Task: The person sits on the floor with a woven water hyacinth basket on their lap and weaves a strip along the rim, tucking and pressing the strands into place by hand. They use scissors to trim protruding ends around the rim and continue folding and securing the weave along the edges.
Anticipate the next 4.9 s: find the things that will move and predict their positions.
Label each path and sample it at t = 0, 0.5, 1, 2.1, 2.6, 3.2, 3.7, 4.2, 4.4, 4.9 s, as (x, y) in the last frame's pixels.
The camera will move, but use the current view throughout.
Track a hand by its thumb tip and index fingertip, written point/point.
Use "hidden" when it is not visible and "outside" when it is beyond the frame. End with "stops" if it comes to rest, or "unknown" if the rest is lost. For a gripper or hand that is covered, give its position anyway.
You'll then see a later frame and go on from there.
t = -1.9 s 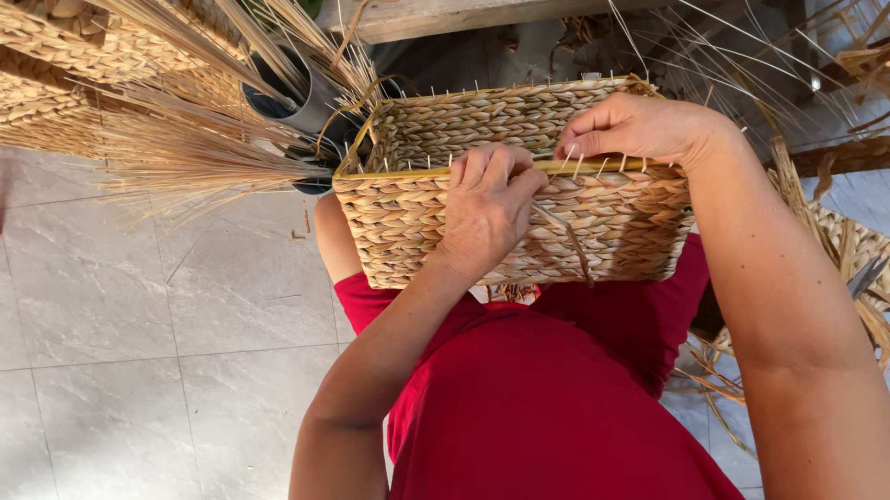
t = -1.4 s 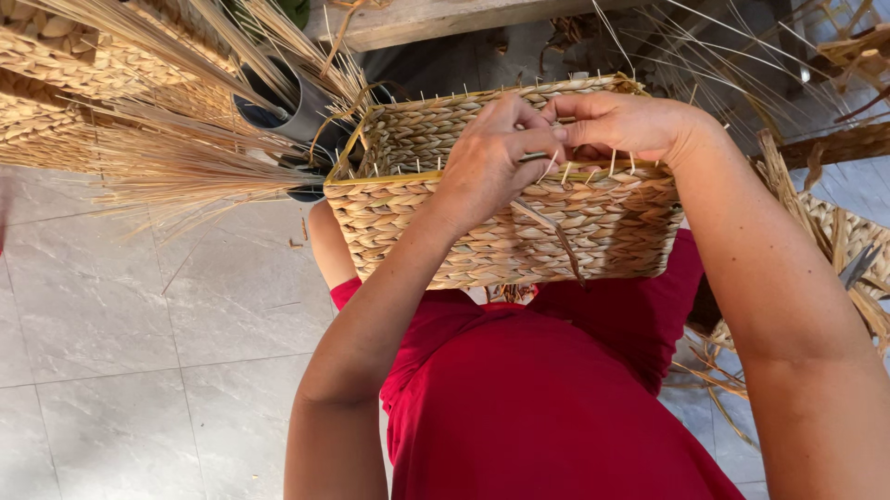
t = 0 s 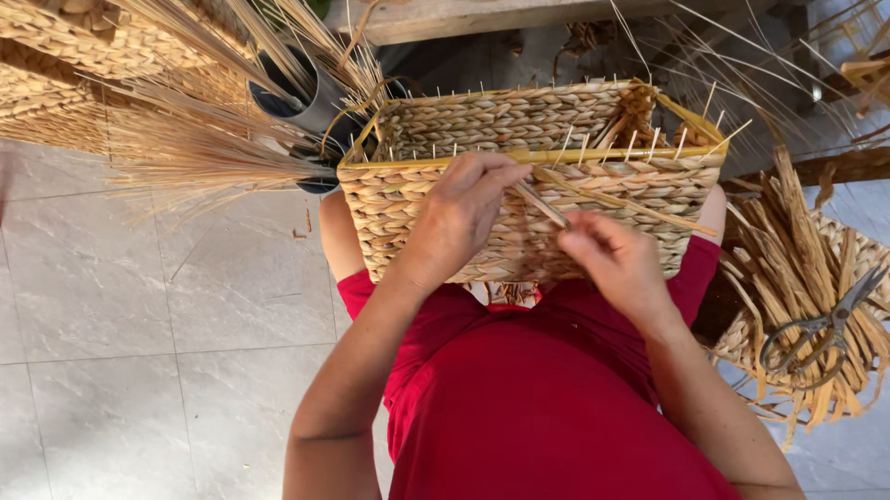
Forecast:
rectangular woven water hyacinth basket: (526, 192) (526, 193) (528, 193) (526, 194) (524, 193) (518, 195) (508, 189) stops
dried water hyacinth strip: (559, 218) (601, 171) (568, 200) (607, 174) (605, 160) (616, 175) (605, 189) (598, 210) (601, 217) (599, 225)
left hand: (505, 191)/(523, 163) (532, 166)/(532, 153) (536, 161)/(539, 151) (548, 166)/(548, 156) (561, 171)/(558, 160) (557, 171)/(563, 161) (536, 173)/(535, 142) (521, 176)/(524, 156) (514, 174)/(518, 150) (506, 173)/(510, 152)
right hand: (574, 236)/(566, 229) (633, 162)/(608, 158) (558, 208)/(554, 173) (654, 198)/(646, 181) (604, 180)/(595, 142) (617, 188)/(631, 170) (618, 192)/(652, 193) (636, 216)/(646, 213) (808, 249)/(808, 244) (825, 279)/(841, 289)

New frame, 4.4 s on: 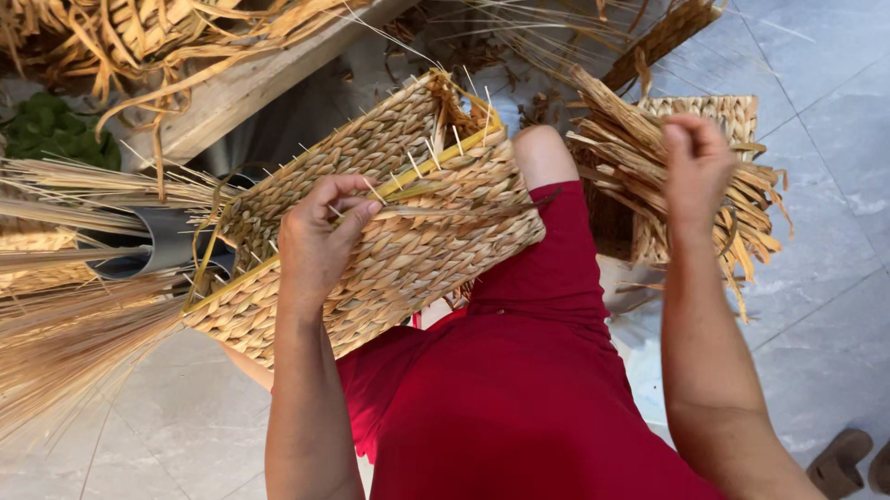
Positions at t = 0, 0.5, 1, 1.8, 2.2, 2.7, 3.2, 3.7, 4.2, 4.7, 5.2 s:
metal scissors: (701, 191) (704, 195) (751, 143) (722, 143) stops
long dried water hyacinth strip: hidden hidden hidden (688, 176) (807, 150) (578, 146) (501, 160) (533, 155) (466, 160) (460, 97) (455, 168)
left hand: (374, 204)/(365, 182) (367, 208)/(358, 188) (366, 207)/(357, 186) (373, 205)/(359, 182) (369, 203)/(350, 173) (383, 213)/(373, 200) (409, 184)/(398, 180) (417, 209)/(408, 201) (409, 175)/(394, 170) (417, 173)/(409, 169) (425, 166)/(417, 161)
right hand: (664, 124)/(662, 119) (700, 136)/(718, 136) (696, 107)/(706, 94) (664, 151)/(669, 146) (854, 92)/(852, 94) (577, 148)/(579, 139) (438, 169)/(441, 154) (423, 184)/(418, 166) (453, 206)/(457, 187) (450, 174)/(442, 163) (450, 183)/(446, 166)

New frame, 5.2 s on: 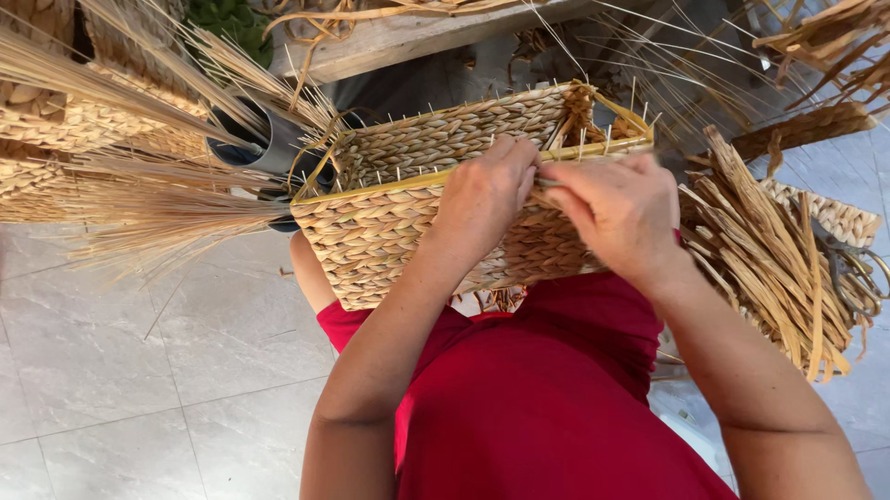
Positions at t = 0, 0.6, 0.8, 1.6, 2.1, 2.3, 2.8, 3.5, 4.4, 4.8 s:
long dried water hyacinth strip: (563, 181) (585, 172) (593, 172) (717, 155) (626, 290) (636, 288) (593, 168) (586, 187) (626, 148) (588, 250)
left hand: (533, 169)/(529, 161) (521, 169)/(519, 138) (523, 179)/(514, 146) (542, 165)/(534, 156) (545, 167)/(546, 157) (552, 172)/(553, 160) (557, 172)/(563, 163) (556, 167)/(552, 154) (566, 162)/(564, 152) (575, 177)/(586, 163)
right hand: (554, 193)/(557, 176) (604, 179)/(638, 176) (596, 194)/(628, 174) (571, 188)/(572, 174) (560, 193)/(566, 184) (574, 200)/(580, 170) (582, 186)/(600, 165) (586, 212)/(598, 202) (575, 187)/(580, 180) (614, 184)/(634, 171)

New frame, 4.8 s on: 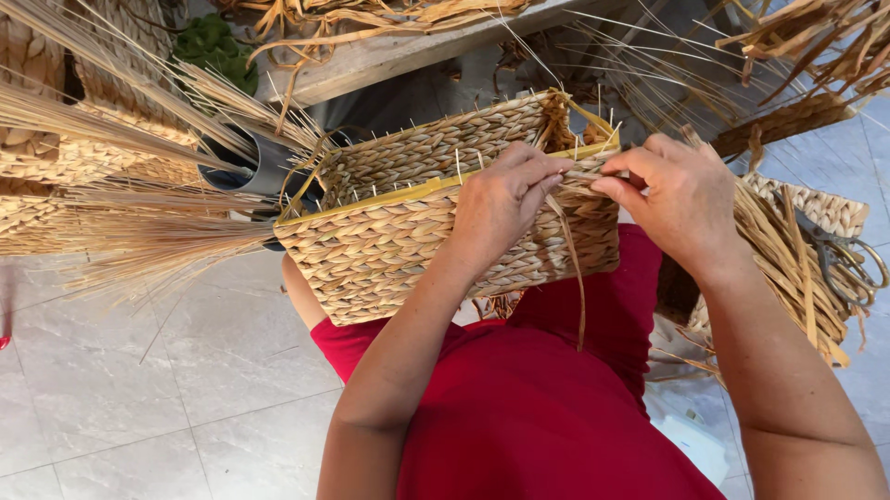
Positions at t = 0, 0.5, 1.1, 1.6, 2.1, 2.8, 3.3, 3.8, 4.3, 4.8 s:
long dried water hyacinth strip: (573, 253) (577, 246) (670, 180) (647, 207) (701, 156) (594, 178) (616, 167) (630, 168) (612, 179) (628, 198)
left hand: (556, 181)/(565, 167) (541, 182)/(537, 150) (571, 182)/(565, 165) (558, 175)/(556, 161) (569, 167)/(569, 161) (557, 161)/(555, 141) (576, 163)/(574, 151) (578, 166)/(574, 154) (550, 161)/(551, 153) (543, 159)/(551, 146)
right hand: (596, 185)/(614, 172) (606, 181)/(627, 165) (593, 183)/(594, 173) (576, 168)/(579, 146) (589, 190)/(594, 172) (590, 177)/(614, 172) (603, 205)/(617, 192) (602, 175)/(608, 169) (561, 176)/(569, 166) (559, 174)/(583, 175)

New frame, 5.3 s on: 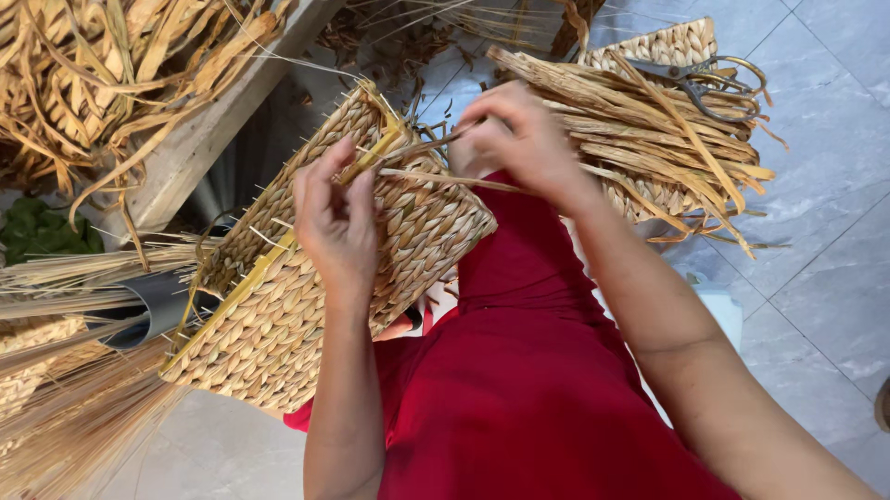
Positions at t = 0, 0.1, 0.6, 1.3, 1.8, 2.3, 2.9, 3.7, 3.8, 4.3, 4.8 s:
long dried water hyacinth strip: (459, 181) (459, 181) (459, 181) (459, 181) (459, 181) (459, 181) (465, 175) (483, 198) (482, 198) (431, 117) (462, 68)
brown-tipped water hyacinth strip: hidden hidden hidden (658, 146) (662, 113) (654, 98) (476, 109) (465, 121) (466, 121) (535, 139) (538, 123)
left hand: (363, 177)/(347, 153) (343, 206)/(332, 184) (354, 256)/(356, 244) (366, 260)/(368, 248) (367, 261)/(370, 249) (379, 249)/(379, 233) (415, 145)/(406, 131) (429, 175)/(422, 169) (427, 167)/(418, 161) (414, 137)/(399, 130) (427, 138)/(420, 133)
right hand: (482, 132)/(481, 120) (566, 103)/(558, 94) (630, 150)/(641, 140) (633, 134)/(639, 129) (657, 98)/(652, 86) (657, 99)/(645, 81) (469, 116)/(455, 99) (433, 140)/(424, 121) (428, 140)/(424, 123) (448, 168)/(439, 146) (474, 64)/(467, 59)

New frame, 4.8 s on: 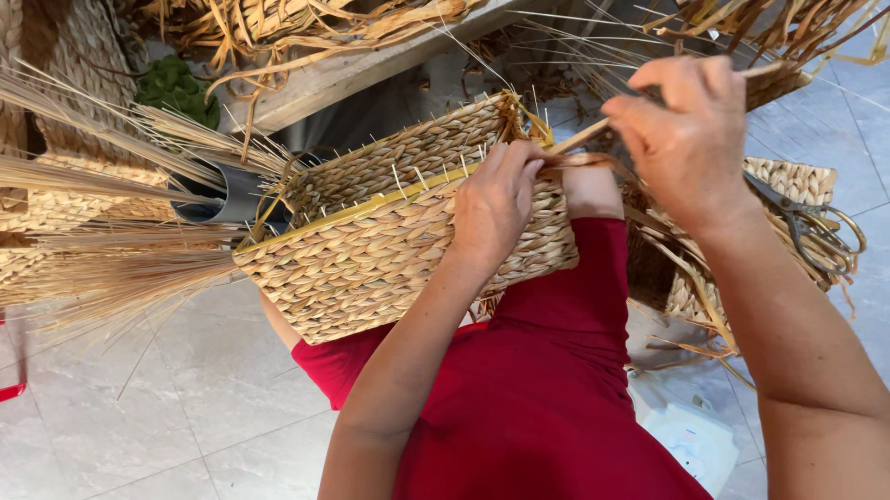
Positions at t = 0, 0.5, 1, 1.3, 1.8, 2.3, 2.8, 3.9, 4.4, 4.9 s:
long dried water hyacinth strip: (626, 117) (581, 168) (575, 186) (583, 177) (585, 181) (581, 186) (582, 188) (580, 122) (606, 114) (592, 111)
brown-tipped water hyacinth strip: (647, 194) (609, 151) (598, 172) (590, 166) hidden hidden hidden (595, 182) (606, 179) (608, 178)
left hand: (539, 164)/(536, 156) (534, 176)/(536, 164) (533, 193)/(540, 173) (534, 189)/(540, 168) (532, 197)/(540, 174) (529, 207)/(537, 181) (531, 197)/(544, 174) (545, 183)/(540, 155) (535, 160)/(529, 145) (508, 134)/(516, 86)
right hand: (615, 120)/(614, 113) (617, 142)/(607, 134) (586, 170)/(576, 156) (579, 159)/(566, 142) (564, 147)/(558, 140) (558, 147)/(548, 140) (552, 146)/(538, 148) (595, 81)/(597, 85) (663, 62)/(663, 63) (603, 159)/(606, 144)

